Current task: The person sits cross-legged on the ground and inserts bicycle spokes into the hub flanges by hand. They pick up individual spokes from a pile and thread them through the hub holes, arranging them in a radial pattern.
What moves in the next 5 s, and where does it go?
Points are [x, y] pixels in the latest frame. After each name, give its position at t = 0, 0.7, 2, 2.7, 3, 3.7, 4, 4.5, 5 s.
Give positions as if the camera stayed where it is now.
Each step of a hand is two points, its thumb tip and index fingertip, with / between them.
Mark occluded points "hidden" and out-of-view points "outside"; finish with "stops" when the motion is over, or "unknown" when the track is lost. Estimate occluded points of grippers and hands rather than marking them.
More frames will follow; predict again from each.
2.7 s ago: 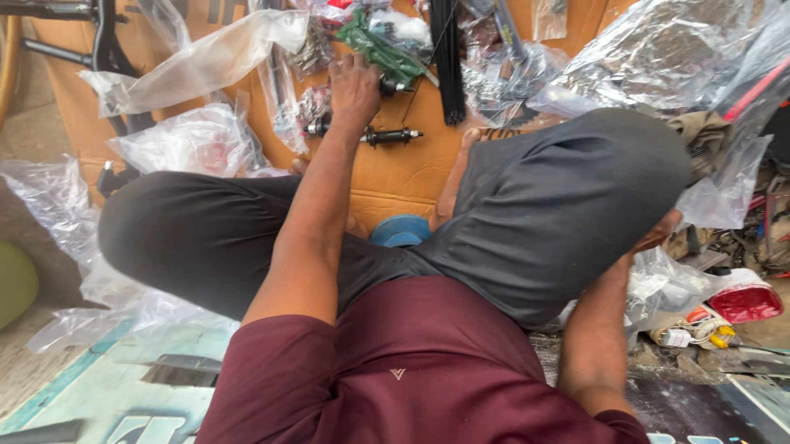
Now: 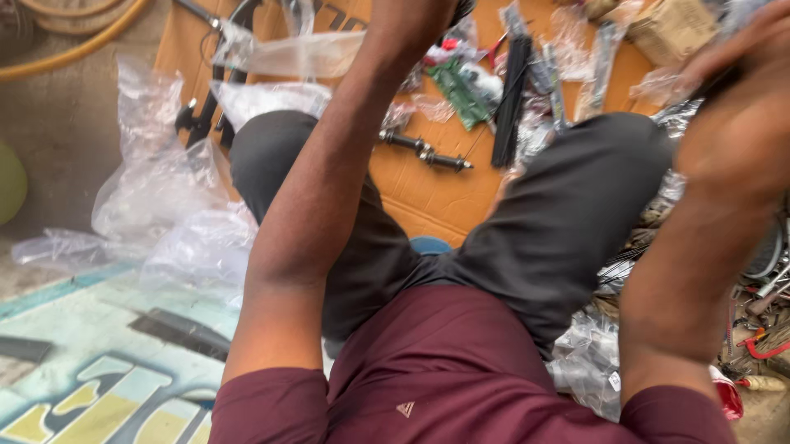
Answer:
right hand: [715, 46]/[694, 64] outside outside outside outside outside outside outside outside

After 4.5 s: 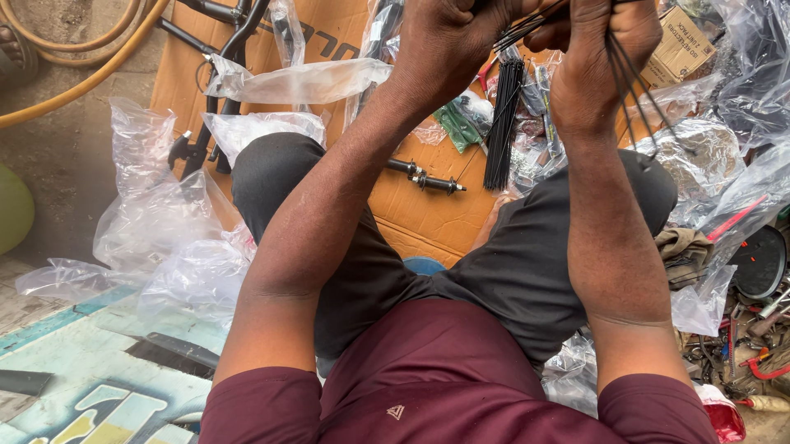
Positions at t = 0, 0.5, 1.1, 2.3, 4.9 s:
handful of black spokes: [605, 15] [592, 9] [628, 13] [612, 11] [615, 6]
left hand: outside/[518, 10] outside/[523, 6] outside/[485, 2] outside/[461, 4] outside
right hand: outside outside [597, 5]/outside outside outside

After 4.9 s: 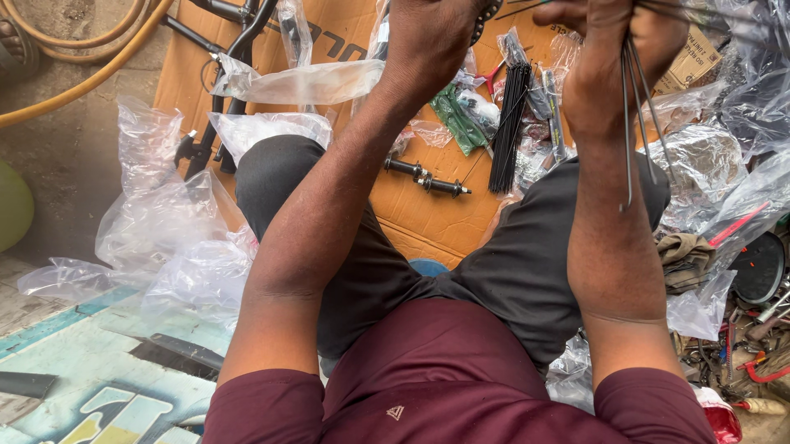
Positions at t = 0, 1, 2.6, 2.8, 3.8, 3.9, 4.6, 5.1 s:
handful of black spokes: [627, 12] [609, 26] [577, 34] [614, 32] [686, 38] [687, 39] [619, 27] [577, 14]
left hand: outside/[485, 3] outside/[482, 12] outside/[488, 18] outside/[489, 14] [505, 2]/[492, 15] [506, 1]/[495, 15] [521, 27]/[502, 41] [519, 27]/[500, 41]
right hand: outside outside [548, 7]/[533, 17] [594, 6]/outside [673, 1]/outside outside outside/[581, 28] outside/[580, 18]

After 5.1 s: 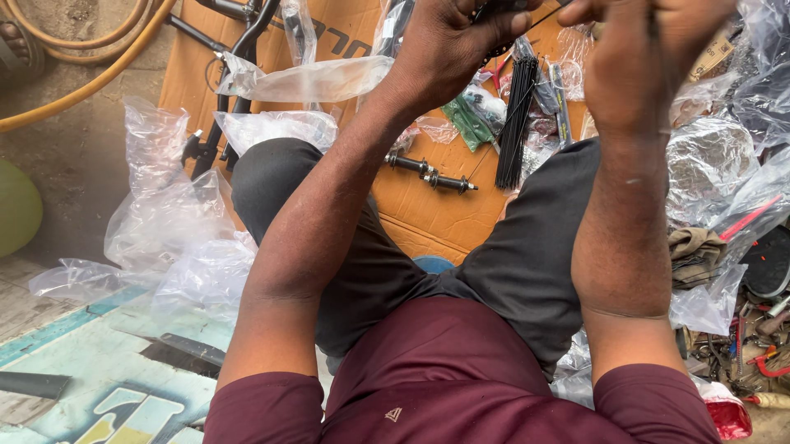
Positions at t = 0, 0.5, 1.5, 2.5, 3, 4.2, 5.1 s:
black bicycle wheel hub: [491, 15] [485, 16] [496, 27] [481, 7] [485, 9] [498, 26] [499, 29]
handful of black spokes: [580, 4] [682, 13] hidden [593, 6] [578, 10] hidden [563, 23]
left hand: [522, 18]/[502, 34] [518, 7]/[511, 16] outside/[510, 12] [530, 8]/[517, 17] [532, 16]/[513, 22] [538, 36]/[533, 19] [534, 39]/[533, 20]
right hand: outside/[584, 8] outside/[626, 2] outside outside outside/[614, 3] unknown

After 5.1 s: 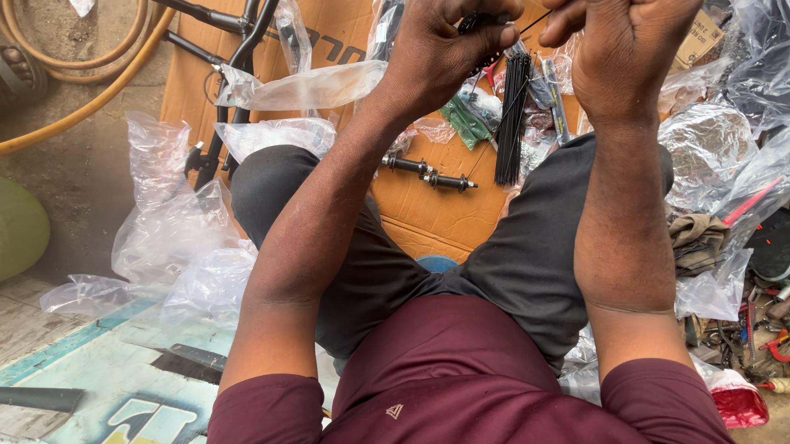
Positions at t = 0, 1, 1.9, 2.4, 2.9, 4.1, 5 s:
black bicycle wheel hub: [479, 27] [470, 18] [484, 6] [473, 12] [477, 12] [474, 6] [479, 17]
handful of black spokes: hidden hidden hidden [561, 43] [608, 28] outside outside
left hand: [514, 35]/[512, 16] [510, 7]/[502, 26] outside outside outside outside outside
right hand: outside [536, 32]/[544, 42] [517, 106]/[525, 109] [547, 63]/[540, 73] [589, 31]/[573, 38] outside outside

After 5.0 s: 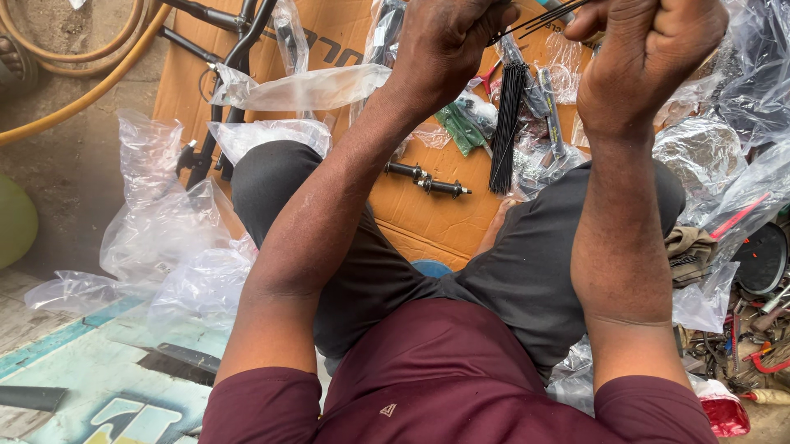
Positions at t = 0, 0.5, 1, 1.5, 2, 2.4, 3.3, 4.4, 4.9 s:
black bicycle wheel hub: [484, 27] [486, 28] [490, 33] [490, 35] [489, 35] [487, 36] [489, 38] [490, 41] [499, 47]
handful of black spokes: [562, 12] [551, 12] [540, 14] [560, 16] [542, 12] [536, 13] [534, 18] hidden hidden
left hand: [514, 12]/[504, 9] [513, 16]/[505, 11] [513, 18]/[504, 14] [512, 15]/[500, 15] [513, 14]/[500, 11] [510, 12]/[500, 11] [511, 17]/[501, 15] [507, 18]/[520, 3] unknown
right hand: outside/[601, 1] outside/[601, 9] outside/[573, 13] outside/[601, 10] outside/[589, 1] outside/[582, 7] outside/[570, 20] unknown

